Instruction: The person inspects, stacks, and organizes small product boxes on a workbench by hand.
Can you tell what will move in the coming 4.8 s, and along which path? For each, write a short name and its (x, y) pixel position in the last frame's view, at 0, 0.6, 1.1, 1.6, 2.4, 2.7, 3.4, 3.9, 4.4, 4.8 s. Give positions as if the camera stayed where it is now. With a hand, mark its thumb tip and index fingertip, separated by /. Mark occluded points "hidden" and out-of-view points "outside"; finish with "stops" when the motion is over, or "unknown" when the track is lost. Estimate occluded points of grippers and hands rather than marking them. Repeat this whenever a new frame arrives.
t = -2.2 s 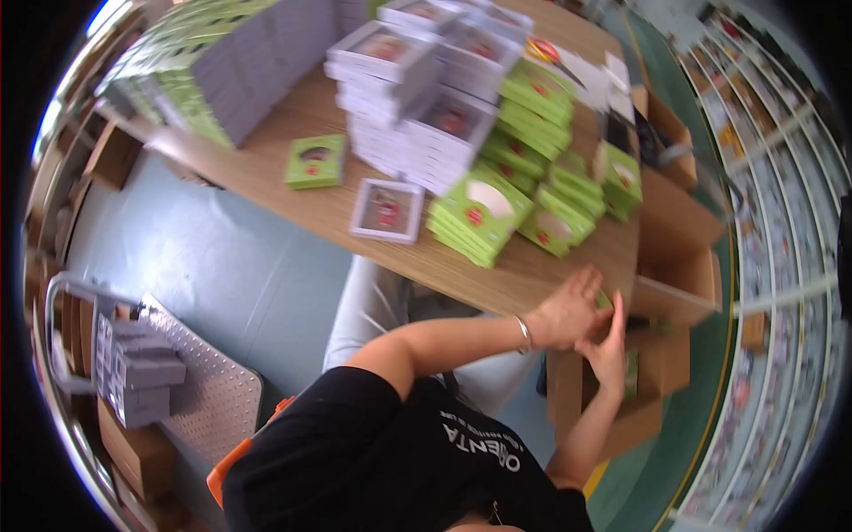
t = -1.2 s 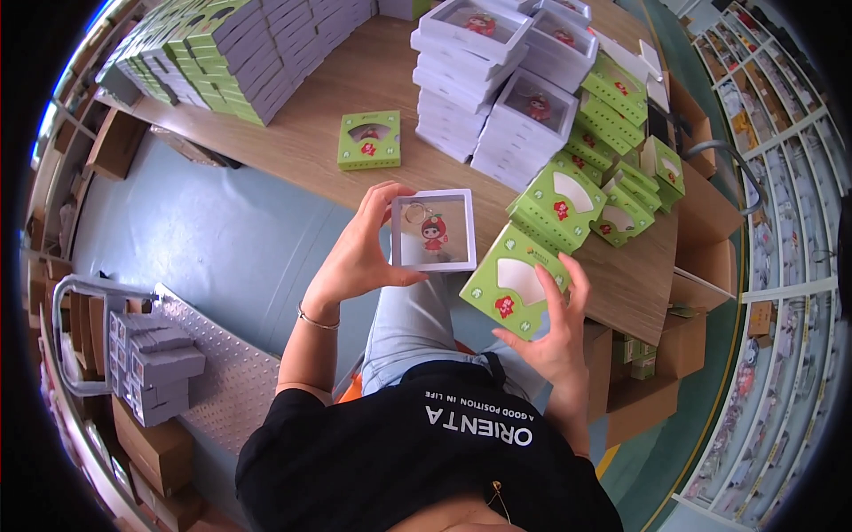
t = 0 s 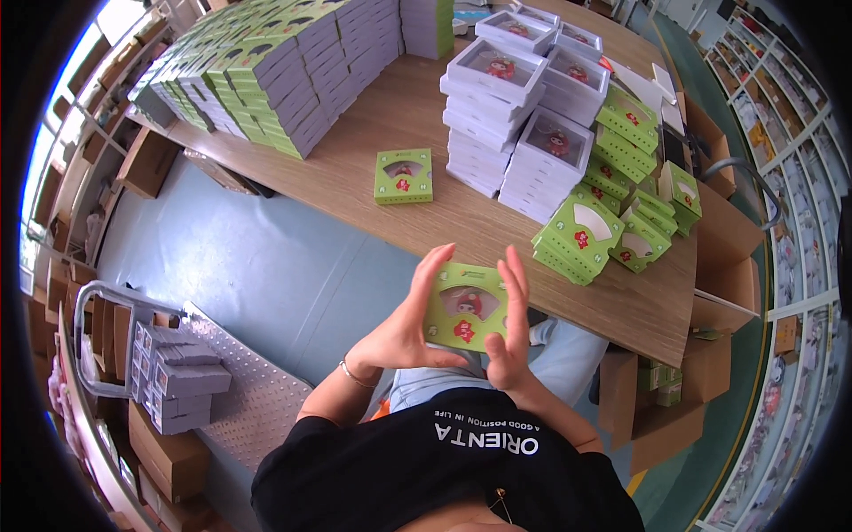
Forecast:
green box sleeve: (467, 307) (402, 166) (373, 159) (373, 159) (373, 159) (373, 159) hidden hidden hidden hidden
white keychain display case: (498, 68) (498, 68) (498, 68) (498, 89) (501, 242) (496, 283) hidden hidden hidden hidden
green box sleeve: (584, 231) (584, 231) (595, 230) (619, 233) (592, 282) (503, 294) (373, 151) stops
white keychain display case: hidden hidden hidden hidden (499, 85) (499, 85) (499, 85) (496, 86) (487, 231) (514, 274)
green box sleeve: hidden hidden hidden hidden hidden (588, 247) (577, 240) (605, 251) (562, 264) (517, 282)
left hand: (463, 366)/(449, 248) (385, 206)/(405, 141) (403, 124)/(391, 36) (478, 141)/(497, 34) (486, 315)/(523, 181) (472, 346)/(500, 215) (386, 157)/(378, 69) (466, 135)/(487, 46) (448, 271)/(493, 179) (486, 340)/(511, 205)
right hand: (490, 340)/(502, 261) (564, 271)/(620, 228) (572, 278)/(617, 207) (570, 285)/(638, 216) (563, 344)/(590, 239) (520, 323)/(529, 236) (561, 282)/(595, 211) (572, 297)/(622, 229) (530, 307)/(568, 234) (536, 317)/(544, 221)

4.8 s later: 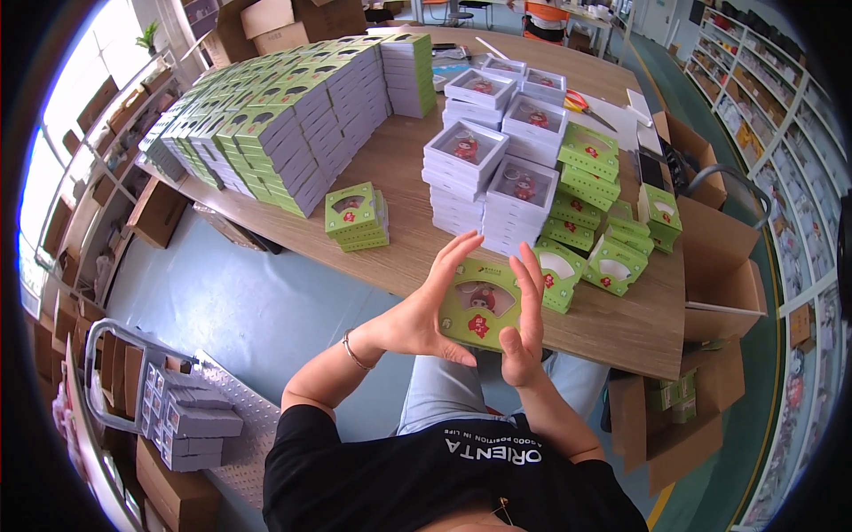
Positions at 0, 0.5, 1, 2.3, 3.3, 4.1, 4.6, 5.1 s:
green box sleeve: (482, 306) (352, 200) (362, 204) (362, 204) hidden hidden hidden hidden
white keychain display case: (466, 148) (466, 148) (468, 147) (474, 264) hidden hidden hidden hidden
green box sleeve: (556, 270) (556, 270) (553, 271) (524, 277) (358, 191) stops
white keychain display case: hidden hidden hidden (460, 161) (468, 159) (474, 227) (466, 261) (449, 268)
green box sleeve: hidden hidden hidden hidden (547, 284) (539, 260) (525, 275) (501, 276)
left hand: (471, 364)/(482, 244) (353, 233)/(342, 168) (440, 185)/(478, 117) (471, 329)/(492, 202) (442, 197)/(468, 122) (447, 262)/(477, 177) (478, 317)/(473, 192) (444, 217)/(461, 210)
right hand: (507, 337)/(514, 255) (528, 292)/(569, 245) (546, 315)/(563, 255) (510, 326)/(538, 245) (545, 320)/(561, 262) (527, 303)/(557, 241) (551, 307)/(553, 239) (521, 291)/(520, 239)

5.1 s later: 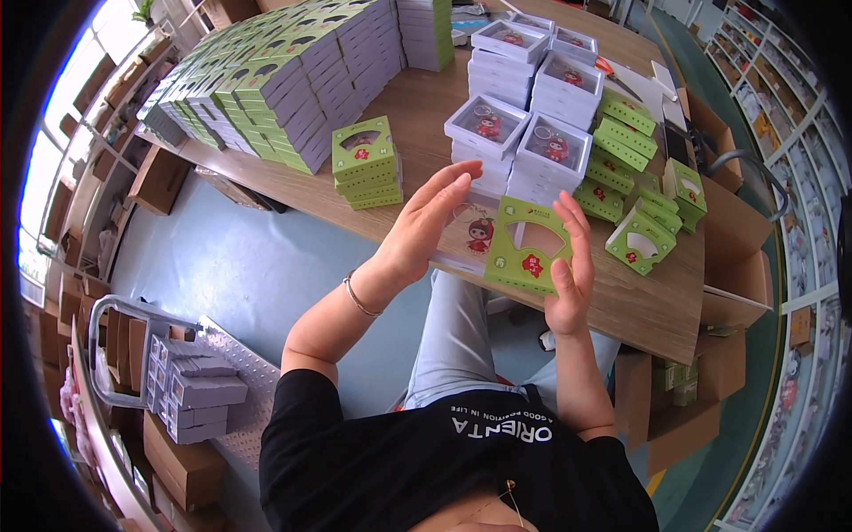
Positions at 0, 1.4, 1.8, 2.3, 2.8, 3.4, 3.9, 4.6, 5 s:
green box sleeve: (531, 247) (371, 134) (371, 134) (371, 134) (371, 134) hidden hidden hidden hidden
white keychain display case: (487, 125) (483, 127) (505, 168) (503, 215) (502, 233) (405, 131) hidden hidden hidden
green box sleeve: (640, 243) (621, 265) (585, 255) (581, 256) (584, 264) (412, 135) (385, 124) stops
white keychain display case: (555, 148) (555, 148) (555, 148) (555, 148) (555, 148) (555, 148) (555, 148) (547, 152) (561, 187)
green box sleeve: hidden (655, 231) (655, 231) (655, 231) (655, 231) (655, 231) (648, 228) (621, 272) (613, 243)
left hand: (469, 178)/(485, 171) (455, 157)/(481, 91) (470, 213)/(481, 112) (460, 258)/(503, 155) (469, 270)/(503, 167) (403, 191)/(394, 96) (404, 152)/(401, 61) (517, 181)/(539, 114) (521, 221)/(552, 133)
right hand: (552, 266)/(549, 207) (600, 292)/(643, 245) (546, 288)/(615, 228) (548, 294)/(602, 221) (545, 309)/(600, 221) (531, 259)/(569, 188) (644, 234)/(677, 208) (604, 303)/(640, 254) (581, 285)/(624, 232)

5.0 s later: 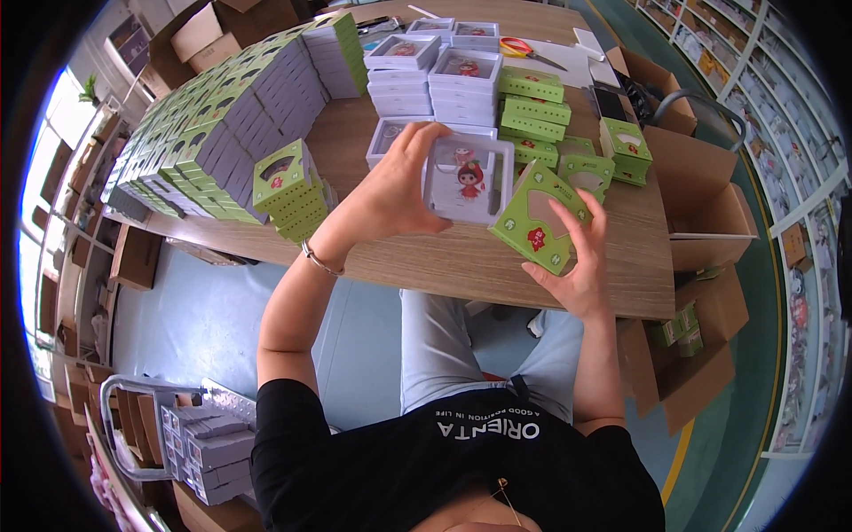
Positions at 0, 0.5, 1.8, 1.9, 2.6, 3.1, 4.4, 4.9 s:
white keychain display case: (467, 178) (440, 212) hidden hidden hidden hidden hidden hidden
green box sleeve: (542, 218) (519, 228) (267, 166) (267, 166) (267, 166) (267, 166) hidden hidden
white keychain display case: (395, 137) (395, 137) (399, 140) (403, 138) (406, 172) (416, 217) hidden hidden
green box sleeve: (586, 177) (586, 177) (575, 189) (577, 192) (496, 208) (496, 223) (261, 155) (261, 155)
green box sleeve: (532, 82) (532, 82) (532, 82) (532, 82) (532, 82) (532, 82) (534, 84) (512, 136)
left hand: (442, 221)/(449, 129) (420, 262)/(435, 156) (386, 180)/(387, 109) (390, 179)/(390, 112) (402, 222)/(392, 129) (425, 273)/(422, 166) (390, 185)/(396, 115) (387, 193)/(384, 132)
right hand: (524, 268)/(551, 204) (508, 276)/(528, 192) (574, 215)/(601, 164) (572, 219)/(600, 168) (476, 251)/(524, 174) (476, 273)/(512, 181) (535, 95)/(545, 60) (507, 183)/(538, 102)

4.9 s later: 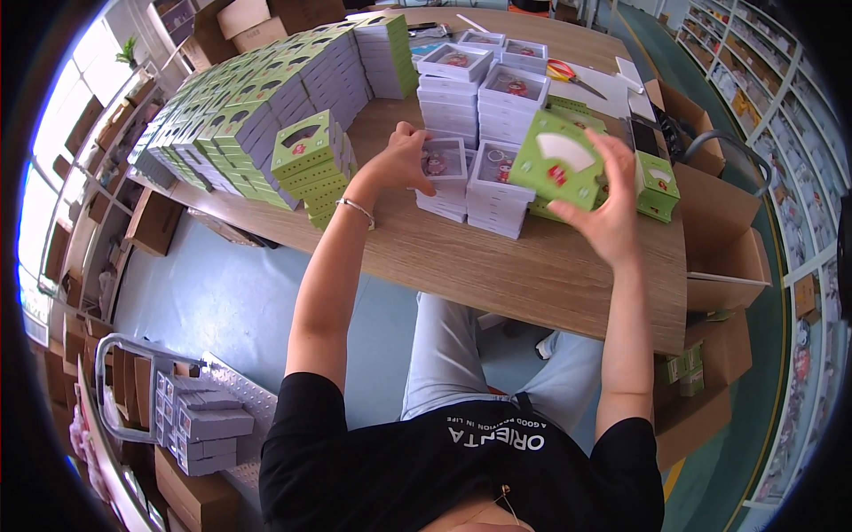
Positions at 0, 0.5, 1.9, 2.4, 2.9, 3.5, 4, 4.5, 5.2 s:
white keychain display case: (441, 160) (437, 177) hidden hidden hidden hidden hidden hidden hidden
green box sleeve: (559, 161) (504, 187) (333, 126) (324, 131) (326, 126) (336, 126) (336, 130) (333, 134) (327, 127)
stack of green sleeved boxes: (317, 174) (317, 174) (317, 174) (318, 175) (315, 170) (331, 171) (334, 171) (339, 170) (332, 163)
left hand: (427, 197)/(431, 137) (416, 218)/(427, 132) (278, 141)/(307, 133) (323, 172)/(343, 169) (275, 145)/(313, 130) (320, 173)/(338, 167) (300, 197)/(320, 183) (302, 198)/(318, 186) (294, 172)/(290, 160)
right hand: (547, 205)/(587, 132) (502, 232)/(524, 154) (392, 117)/(387, 134) (372, 146)/(344, 165) (373, 115)/(357, 128) (377, 148)/(351, 168) (400, 144)/(369, 162) (367, 156)/(354, 166) (357, 109)/(335, 131)

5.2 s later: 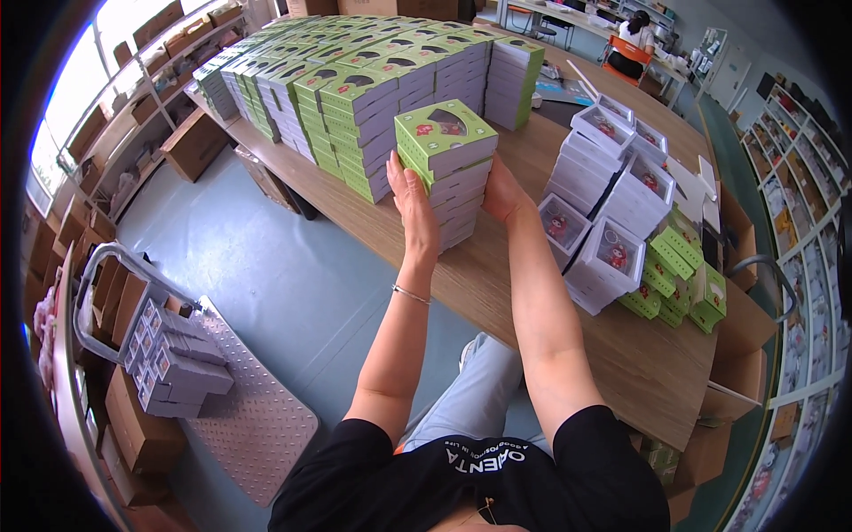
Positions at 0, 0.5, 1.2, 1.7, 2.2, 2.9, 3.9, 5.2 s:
green box sleeve: (446, 134) (448, 135) (449, 132) (453, 127) (478, 107) (534, 88) (560, 72) (555, 64)
stack of green sleeved boxes: (446, 177) (449, 180) (444, 181) (449, 176) (475, 149) (527, 127) (552, 99) (547, 92)
left hand: (403, 170)/(393, 151) (402, 166)/(388, 137) (376, 136)/(417, 136) (432, 215)/(429, 185) (468, 201)/(444, 169) (524, 171)/(497, 138) (558, 140)/(527, 120) (599, 78)/(580, 68)
right hand: (490, 131)/(449, 141) (508, 121)/(457, 128) (509, 162)/(520, 158) (427, 252)/(462, 219) (480, 214)/(501, 195) (486, 327)/(505, 286) (507, 356)/(509, 327) (513, 368)/(509, 338)

